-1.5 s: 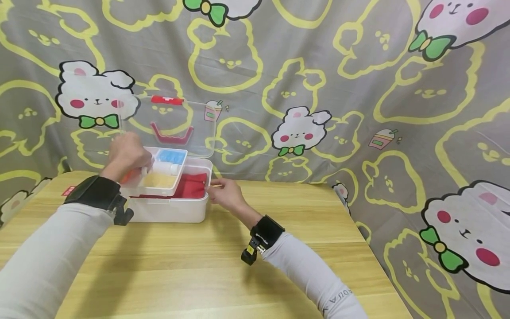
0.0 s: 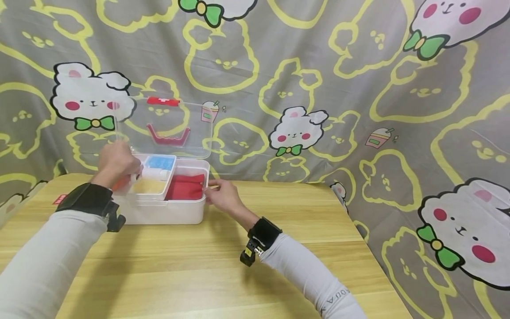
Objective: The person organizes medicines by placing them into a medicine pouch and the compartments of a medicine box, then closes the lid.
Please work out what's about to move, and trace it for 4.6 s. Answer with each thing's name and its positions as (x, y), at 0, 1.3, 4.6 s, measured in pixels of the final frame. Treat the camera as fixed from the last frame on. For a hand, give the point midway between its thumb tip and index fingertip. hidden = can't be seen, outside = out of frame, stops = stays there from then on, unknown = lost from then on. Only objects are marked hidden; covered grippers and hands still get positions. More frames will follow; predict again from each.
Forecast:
white compartment tray with medicines: (141, 177) (142, 179) (204, 203)
white medicine box with clear hinged lid: (154, 195) (153, 195) (173, 195)
left hand: (134, 170) (134, 176) (115, 191)
right hand: (204, 188) (204, 188) (225, 188)

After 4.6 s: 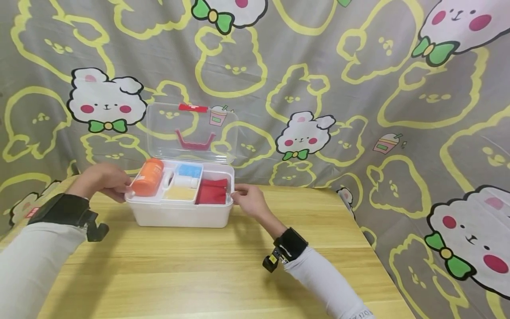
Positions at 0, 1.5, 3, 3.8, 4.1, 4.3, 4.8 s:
white medicine box with clear hinged lid: (182, 197) (227, 216) stops
left hand: (126, 192) (175, 220) (182, 160) (190, 149) (186, 141) (182, 139) (182, 144)
right hand: (232, 191) (279, 212) (279, 169) (274, 157) (279, 153) (280, 151) (284, 148)

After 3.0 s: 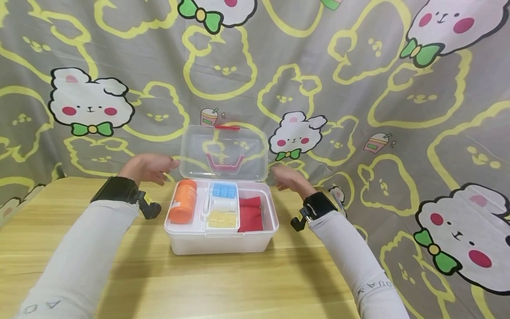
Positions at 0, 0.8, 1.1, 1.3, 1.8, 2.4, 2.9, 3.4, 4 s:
left hand: (173, 162) (181, 151) (177, 142) (173, 141) (173, 145) (174, 159) (172, 168) (169, 175) (171, 178)
right hand: (272, 170) (267, 157) (272, 154) (274, 152) (278, 149) (271, 152) (246, 179) (237, 194) (235, 222)

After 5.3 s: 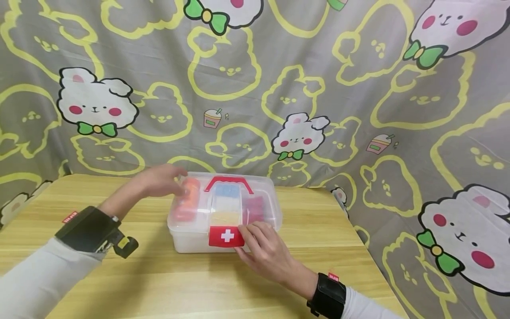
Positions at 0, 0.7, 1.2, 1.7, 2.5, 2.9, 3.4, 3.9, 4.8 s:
left hand: (187, 185) (214, 221) (213, 223) (215, 226) (214, 224) (215, 224) (215, 224) (215, 218) unknown
right hand: (236, 241) (238, 237) (242, 223) (241, 226) (240, 227) (240, 227) (240, 227) (240, 222) unknown

